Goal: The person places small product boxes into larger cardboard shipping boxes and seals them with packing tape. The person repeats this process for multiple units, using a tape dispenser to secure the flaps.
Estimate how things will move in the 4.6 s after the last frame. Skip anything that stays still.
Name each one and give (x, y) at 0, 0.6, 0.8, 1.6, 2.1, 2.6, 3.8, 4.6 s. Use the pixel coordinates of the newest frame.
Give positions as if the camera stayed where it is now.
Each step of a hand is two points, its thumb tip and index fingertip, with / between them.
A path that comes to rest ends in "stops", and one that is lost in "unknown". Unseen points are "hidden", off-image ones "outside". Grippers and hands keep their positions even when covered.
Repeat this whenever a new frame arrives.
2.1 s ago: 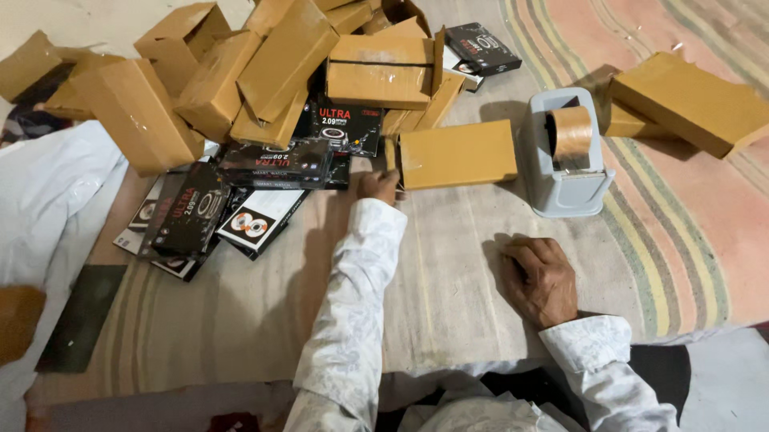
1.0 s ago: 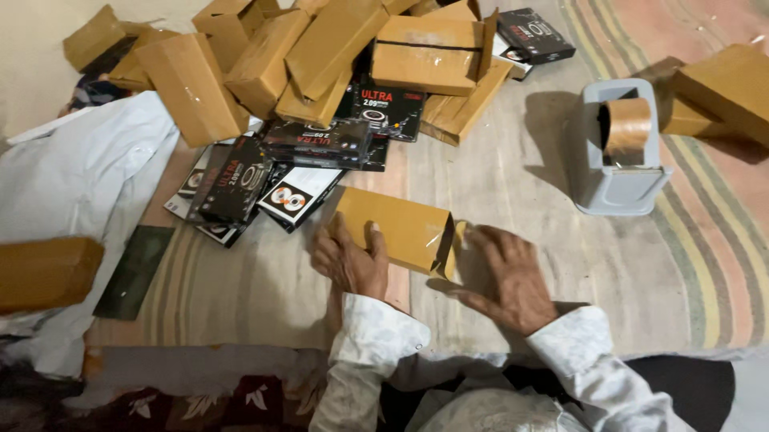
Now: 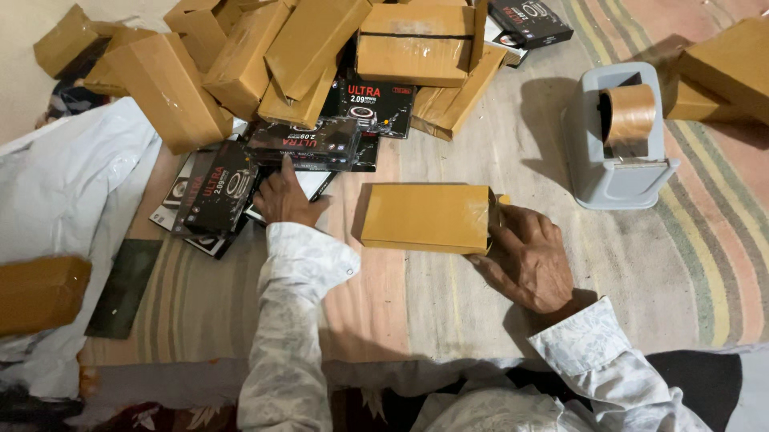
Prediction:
flat brown cardboard shipping box: (427, 217) (428, 211) (455, 224) (460, 177) (447, 204) (421, 232) (422, 231) (427, 227)
black and white ULTRA smartwatch box: (294, 192) (314, 225) (371, 278) (690, 273) (697, 274) (653, 274) (616, 250) (528, 237)
left hand: (330, 202)/(284, 159) (332, 261)/(291, 230) (364, 324)/(347, 283) (521, 189)/(513, 185) (518, 198)/(509, 176) (489, 215)/(486, 201) (503, 180)/(478, 200) (508, 239)/(505, 175)
right hand: (477, 263)/(487, 215) (502, 245)/(507, 218) (509, 267)/(531, 202) (744, 286)/(728, 282) (751, 294)/(743, 289) (693, 286)/(691, 283) (648, 229)/(647, 238) (533, 232)/(541, 212)

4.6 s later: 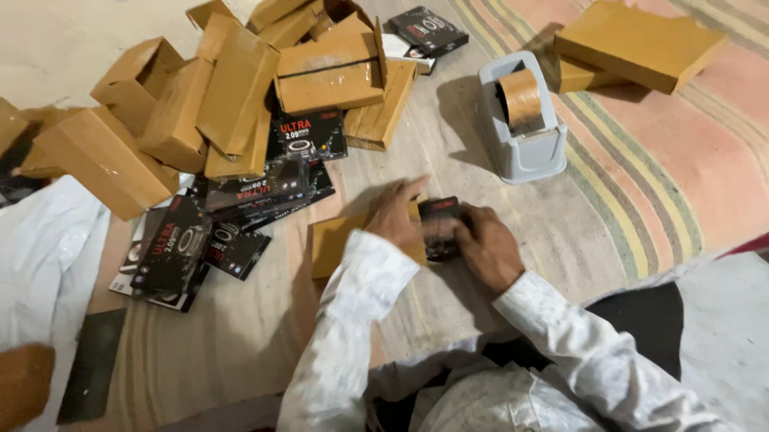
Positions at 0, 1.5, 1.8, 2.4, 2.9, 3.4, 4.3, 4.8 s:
flat brown cardboard shipping box: (367, 241) (441, 220) (436, 223) (436, 226) (434, 220) (447, 183) (411, 206) (409, 210)
black and white ULTRA smartwatch box: (440, 228) (439, 195) (434, 197) hidden hidden hidden hidden hidden
left hand: (439, 236)/(422, 181) (396, 183)/(401, 193) (389, 189)/(394, 187) (398, 190)/(388, 186) (461, 234)/(397, 192) (473, 210)/(434, 149) (496, 175)/(460, 158) (486, 180)/(460, 159)
right hand: (457, 225)/(462, 206) (474, 184)/(480, 167) (472, 182)/(460, 175) (465, 195)/(454, 188) (464, 236)/(455, 199) (489, 283)/(477, 196) (521, 116)/(534, 123) (531, 143)/(537, 162)

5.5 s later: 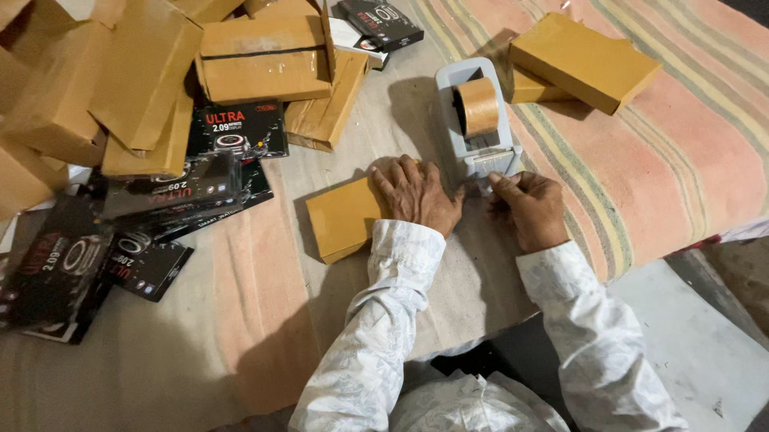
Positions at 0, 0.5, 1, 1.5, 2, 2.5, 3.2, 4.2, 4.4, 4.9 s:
flat brown cardboard shipping box: (363, 214) (362, 218) (352, 231) (349, 232) (353, 225) (394, 254) (381, 248) (393, 239) (383, 238) (384, 236)
strip of clear packing tape: (490, 178) (481, 222) (417, 242) (405, 227) (404, 217) (397, 211) (378, 213) (392, 220) (385, 225) (381, 219)
left hand: (462, 188)/(424, 163) (437, 213)/(423, 171) (420, 266)/(369, 209) (418, 258)/(370, 210) (388, 263)/(362, 177) (416, 260)/(317, 172) (338, 238)/(308, 203) (390, 234)/(366, 219) (381, 239)/(364, 224) (361, 227)/(343, 220)
right hand: (496, 173)/(498, 186) (491, 231)/(495, 236) (427, 251)/(432, 192) (405, 234)/(416, 192) (443, 248)/(450, 225) (427, 235)/(421, 195) (380, 234)/(407, 182) (407, 227)/(421, 213) (396, 237)/(413, 219) (404, 211)/(431, 187)

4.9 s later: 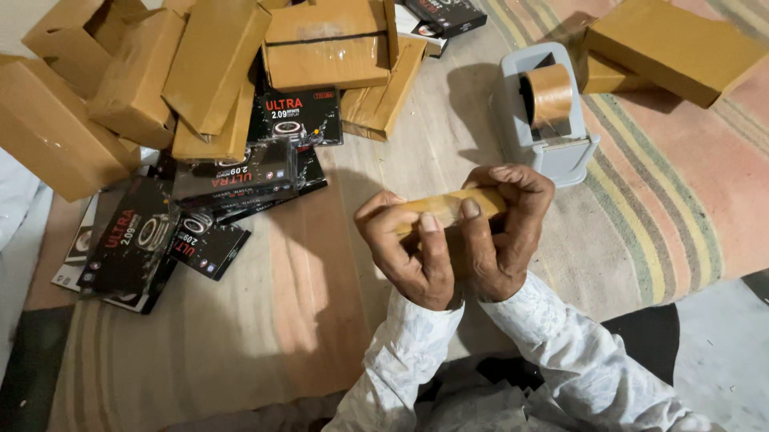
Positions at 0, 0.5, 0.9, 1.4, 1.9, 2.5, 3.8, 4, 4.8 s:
flat brown cardboard shipping box: (451, 226) (444, 219) (462, 241) (434, 253) (430, 260) (448, 236) (439, 246) (447, 244) (450, 245)
left hand: (428, 216)/(410, 207) (431, 204)/(420, 199) (422, 199)/(429, 171) (393, 189)/(383, 179) (378, 222)/(380, 224) (425, 219)/(404, 186) (415, 250)/(390, 216) (417, 222)/(401, 198) (437, 228)/(414, 196)
right hand: (471, 202)/(502, 177) (469, 189)/(470, 160) (519, 176)/(506, 150) (469, 216)/(470, 219) (428, 218)/(441, 220) (468, 207)/(477, 175) (479, 239)/(485, 205) (469, 209)/(483, 183) (449, 232)/(480, 188)

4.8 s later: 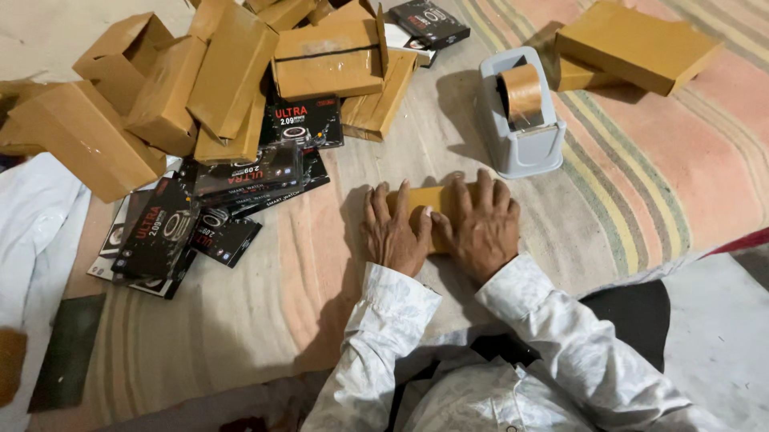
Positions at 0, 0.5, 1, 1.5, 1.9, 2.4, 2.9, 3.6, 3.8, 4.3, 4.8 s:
flat brown cardboard shipping box: (433, 218) (433, 208) (431, 212) (432, 210) (433, 208) (453, 234) (630, 45) stops
black ULTRA smartwatch box: (248, 170) (248, 170) (248, 170) (248, 170) (248, 170) (248, 170) (248, 170) (248, 170) (248, 170) (245, 172) (266, 182)
left hand: (425, 211)/(405, 184) (417, 202)/(408, 183) (422, 198)/(401, 191) (441, 220)/(410, 179) (428, 250)/(403, 184) (379, 220)/(374, 202) (400, 233)/(392, 219) (376, 222)/(372, 207) (328, 194)/(304, 175) (306, 176)/(269, 147) (352, 182)/(325, 160)
right hand: (435, 211)/(460, 171) (440, 208)/(450, 175) (442, 195)/(461, 180) (445, 205)/(452, 168) (455, 246)/(447, 179) (500, 288)/(479, 211) (626, 90)/(654, 47) (450, 232)/(448, 223) (447, 235)/(445, 223) (447, 235)/(446, 224) (454, 228)/(450, 216)

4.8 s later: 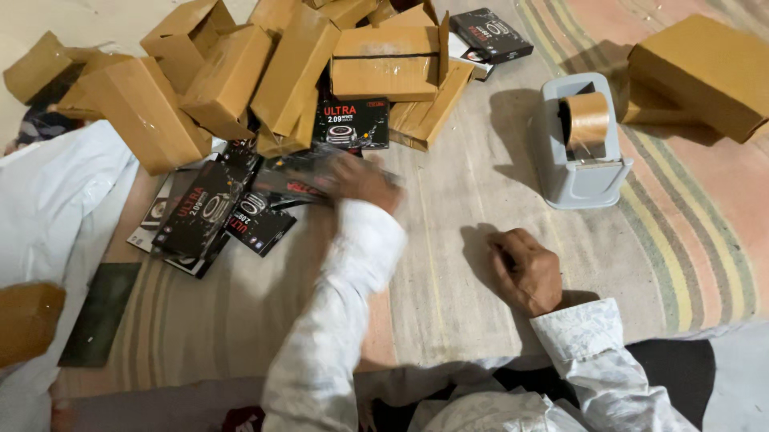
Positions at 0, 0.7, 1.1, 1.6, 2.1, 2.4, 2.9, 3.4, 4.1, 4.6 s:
black ULTRA smartwatch box: (312, 178) (406, 197) (435, 197) (517, 182) (517, 182) (517, 182) (517, 182) (505, 170) stops
flat brown cardboard shipping box: (294, 68) (305, 89) (390, 173) (434, 221) (459, 243) (453, 249) (450, 249) (422, 273) (406, 262) (390, 260)
left hand: (395, 187)/(371, 162) (327, 137)/(261, 83) (423, 196)/(408, 183) (446, 242)/(457, 230) (485, 235)/(468, 223) (501, 226)/(489, 214) (488, 208)/(470, 206) (455, 238)/(443, 241) (459, 229)/(444, 229) (429, 226)/(414, 243)
right hand: (495, 250)/(492, 237) (455, 262)/(487, 196) (453, 248)/(475, 192) (490, 267)/(514, 222) (533, 250)/(536, 222) (533, 265)/(536, 229) (534, 279)/(508, 273) (498, 212)/(565, 190) (477, 257)/(472, 233) (461, 260)/(464, 234)

